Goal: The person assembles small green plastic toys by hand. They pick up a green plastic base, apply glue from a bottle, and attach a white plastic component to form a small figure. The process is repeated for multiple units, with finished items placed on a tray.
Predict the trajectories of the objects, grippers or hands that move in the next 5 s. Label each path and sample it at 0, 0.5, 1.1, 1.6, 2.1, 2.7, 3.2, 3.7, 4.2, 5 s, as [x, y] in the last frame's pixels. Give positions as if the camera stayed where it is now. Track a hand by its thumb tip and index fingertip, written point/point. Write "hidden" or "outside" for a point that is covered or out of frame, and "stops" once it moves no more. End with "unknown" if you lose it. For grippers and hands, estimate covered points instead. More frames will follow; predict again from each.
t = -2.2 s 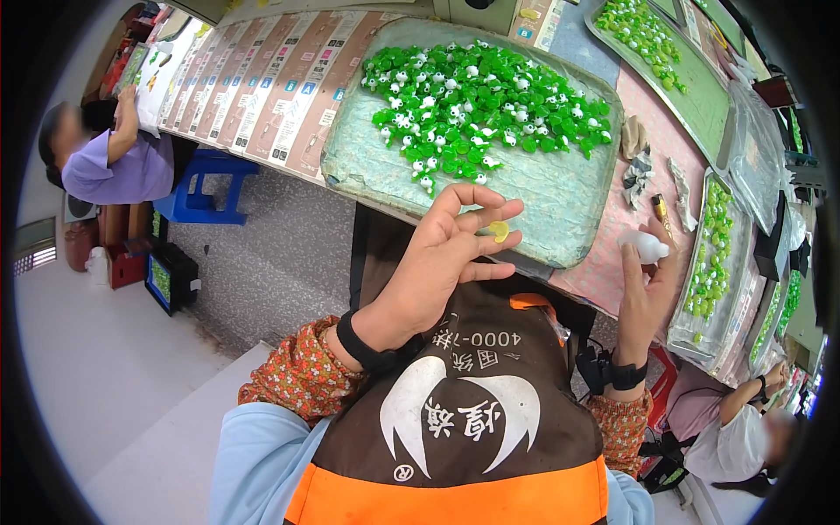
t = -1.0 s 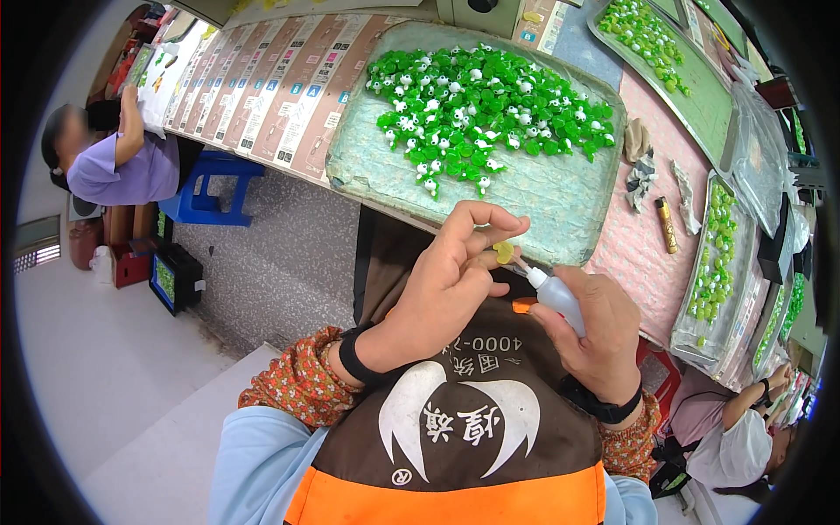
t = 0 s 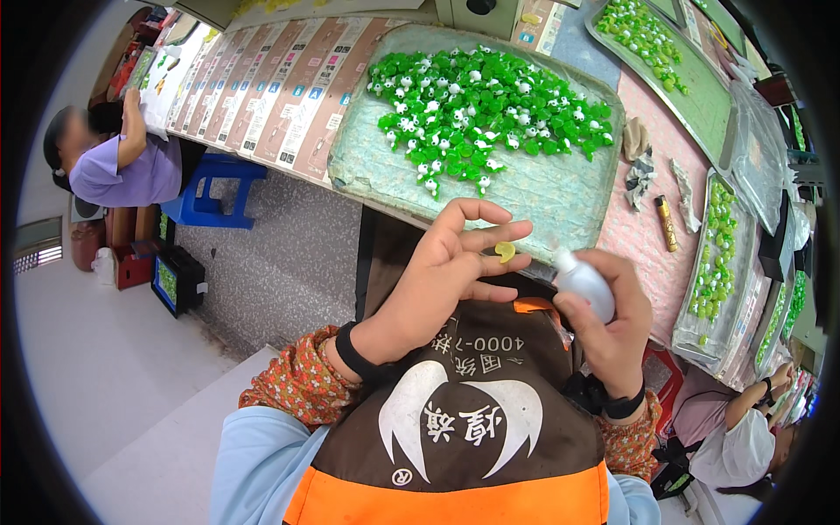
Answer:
small yellow translucent plastic cap: [505, 251] [512, 250] [511, 252] [519, 250] [519, 265] [499, 236] [489, 224] stops
white glue bottle: [584, 286] [557, 260] [553, 258] [563, 255] [564, 262] [581, 267] [548, 298] [541, 298] stops
left hand: [488, 252]/[503, 215] [502, 260]/[514, 216] [493, 268]/[512, 219] [490, 259]/[509, 220] [500, 249]/[509, 246] [475, 231]/[498, 215] [464, 226]/[491, 201] stops
right hand: [557, 299]/[583, 259] [519, 267]/[551, 233] [518, 265]/[546, 236] [526, 259]/[554, 231] [526, 271]/[554, 239] [550, 278]/[576, 242] [526, 311]/[554, 266] [519, 309]/[544, 267] stops

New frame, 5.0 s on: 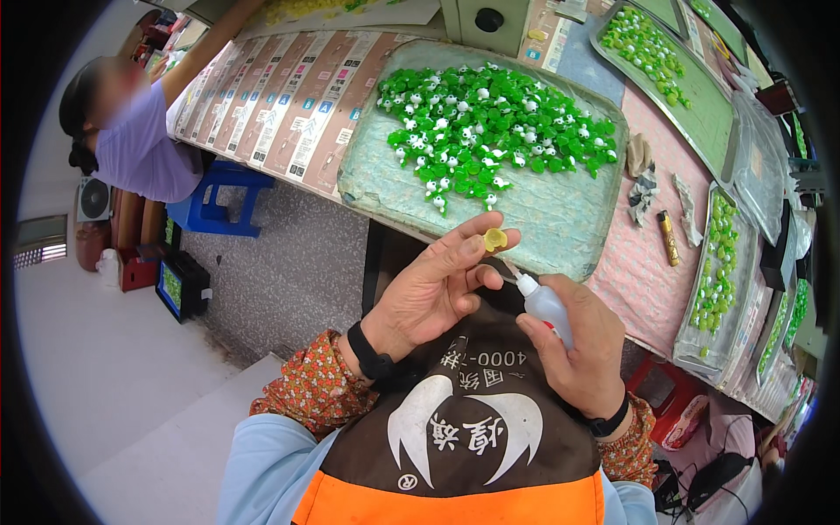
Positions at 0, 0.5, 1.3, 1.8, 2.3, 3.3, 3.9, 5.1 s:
white glue bottle: [546, 307] [552, 304] [548, 301] [550, 299] [544, 299] [545, 300] [663, 254] [660, 254]
right hand: [526, 322]/[551, 279] [530, 317]/[554, 277] [531, 312]/[555, 273] [533, 310]/[557, 269] [532, 310]/[554, 270] [530, 312]/[554, 270] [651, 253]/[670, 238] [605, 175]/[605, 159]

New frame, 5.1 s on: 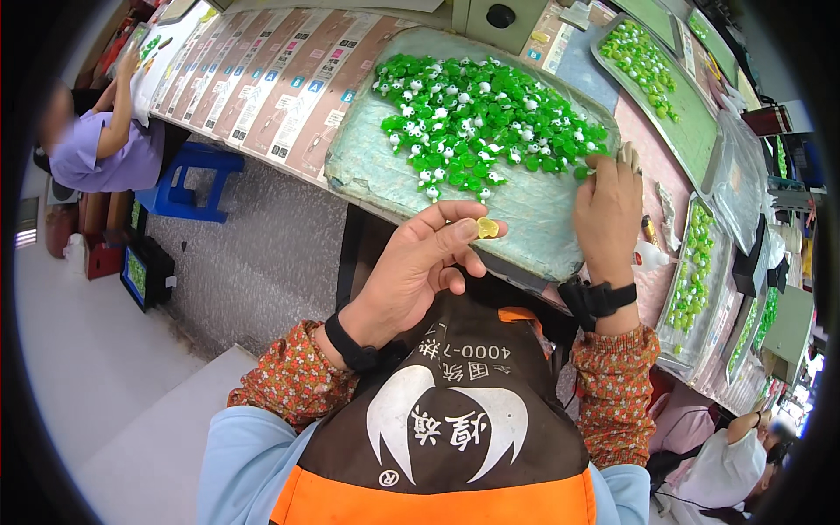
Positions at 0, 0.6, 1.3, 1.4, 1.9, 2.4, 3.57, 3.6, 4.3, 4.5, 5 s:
small yellow translucent plastic cap: [487, 228] [486, 228] [485, 230] [487, 231] [488, 228] [490, 232] [490, 242] [490, 241] [495, 249] [496, 251] [502, 253]
green and white toy figure: [581, 171] [559, 199] [544, 196] [544, 197] [546, 197] [493, 243] [484, 239] [484, 240] [491, 247] [492, 249] [500, 252]
left hand: [464, 222]/[481, 209] [464, 227]/[478, 213] [466, 229]/[478, 216] [467, 228]/[478, 215] [466, 230]/[477, 215] [472, 238]/[476, 213] [481, 246]/[479, 231] [482, 245]/[480, 232] [488, 255]/[487, 240] stops
right hand: [595, 178]/[596, 162] [564, 210]/[572, 200] [554, 211]/[555, 204] [556, 214]/[556, 201] [563, 207]/[564, 199] [514, 263]/[526, 247] [510, 261]/[517, 244] [511, 261]/[517, 244] [510, 269]/[520, 257] [513, 271]/[523, 260] [519, 273]/[534, 259]

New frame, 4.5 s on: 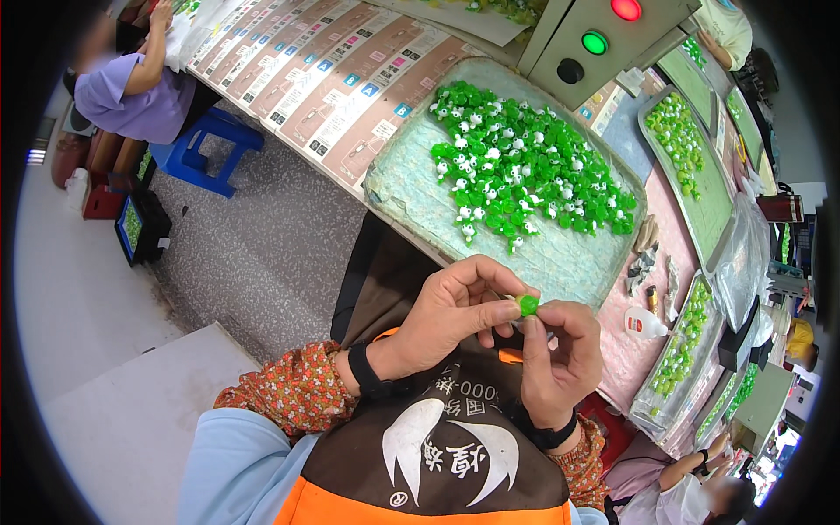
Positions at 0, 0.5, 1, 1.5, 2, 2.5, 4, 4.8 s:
small yellow translucent plastic cap: [520, 301] [524, 303] [523, 293] [516, 287] [509, 282] [508, 282] [512, 285] [507, 279]
green and white toy figure: [528, 304] [534, 308] [558, 304] [561, 287] [563, 275] [560, 271] [552, 256] [552, 256]
left hand: [512, 306]/[515, 290] [514, 309]/[517, 293] [509, 298]/[512, 284] [500, 290]/[506, 275] [493, 283]/[500, 269] [493, 279]/[498, 268] [497, 285]/[504, 271] [488, 276]/[496, 265]
right hand: [531, 322]/[544, 314] [536, 324]/[553, 314] [567, 313]/[576, 304] [573, 291]/[572, 288] [575, 283]/[579, 276] [564, 283]/[569, 269] [588, 231]/[595, 227] [580, 246]/[587, 231]

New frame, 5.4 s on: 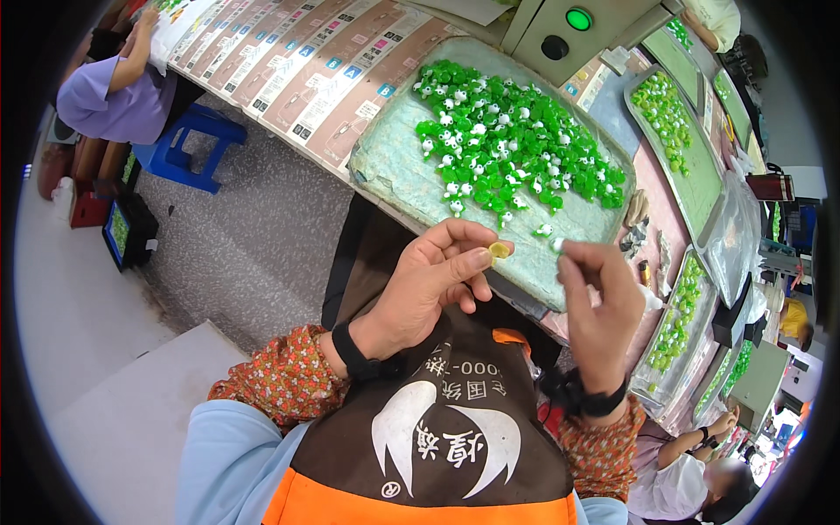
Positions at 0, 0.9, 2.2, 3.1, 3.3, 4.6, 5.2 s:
small yellow translucent plastic cap: [499, 249] [505, 264] [503, 269] [504, 284] [502, 288] [496, 268] [503, 281]
green and white toy figure: [558, 245] [509, 273] [509, 266] [502, 279] [503, 284] [496, 260] [506, 274]
left hand: [479, 251]/[486, 238] [491, 272]/[491, 255] [490, 273]/[506, 254] [489, 284]/[497, 262] [489, 293]/[495, 269] [482, 256]/[501, 249] [488, 271]/[493, 261]
right hand: [565, 267]/[573, 252] [515, 291]/[521, 284] [515, 286]/[517, 269] [505, 296]/[518, 283] [506, 300]/[521, 286] [499, 303]/[516, 289] [507, 291]/[522, 270]

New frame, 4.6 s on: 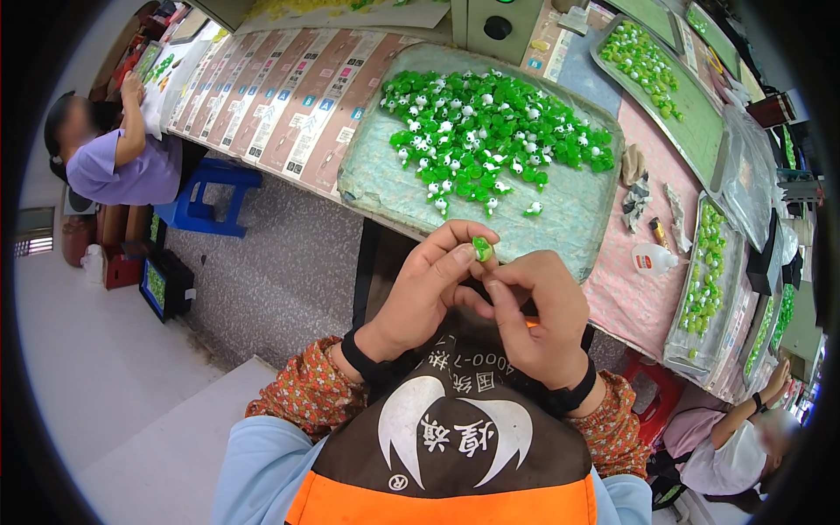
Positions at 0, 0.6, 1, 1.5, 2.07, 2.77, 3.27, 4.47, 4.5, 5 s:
small yellow translucent plastic cap: [483, 255] [494, 266] [490, 275] [487, 280] [485, 298] [485, 303] [485, 304] [480, 354] [480, 355] [482, 298]
green and white toy figure: [482, 247] [496, 258] [493, 269] [491, 271] [489, 292] [489, 295] [489, 297] [473, 355] [480, 353] [486, 294]
left hand: [467, 246]/[489, 236] [477, 259]/[485, 249] [475, 262]/[480, 259] [473, 271]/[477, 266] [475, 284]/[474, 282] [475, 289]/[475, 284] [476, 290]/[474, 286] [495, 325]/[494, 322] [500, 327]/[499, 325] [477, 265]/[509, 261]
right hand: [493, 289]/[503, 271] [499, 276]/[506, 251] [506, 283]/[505, 262] [503, 289]/[504, 277] [500, 302]/[502, 301] [501, 306]/[501, 301] [502, 308]/[499, 302] [504, 335]/[500, 333] [506, 332]/[503, 330] [497, 321]/[499, 291]

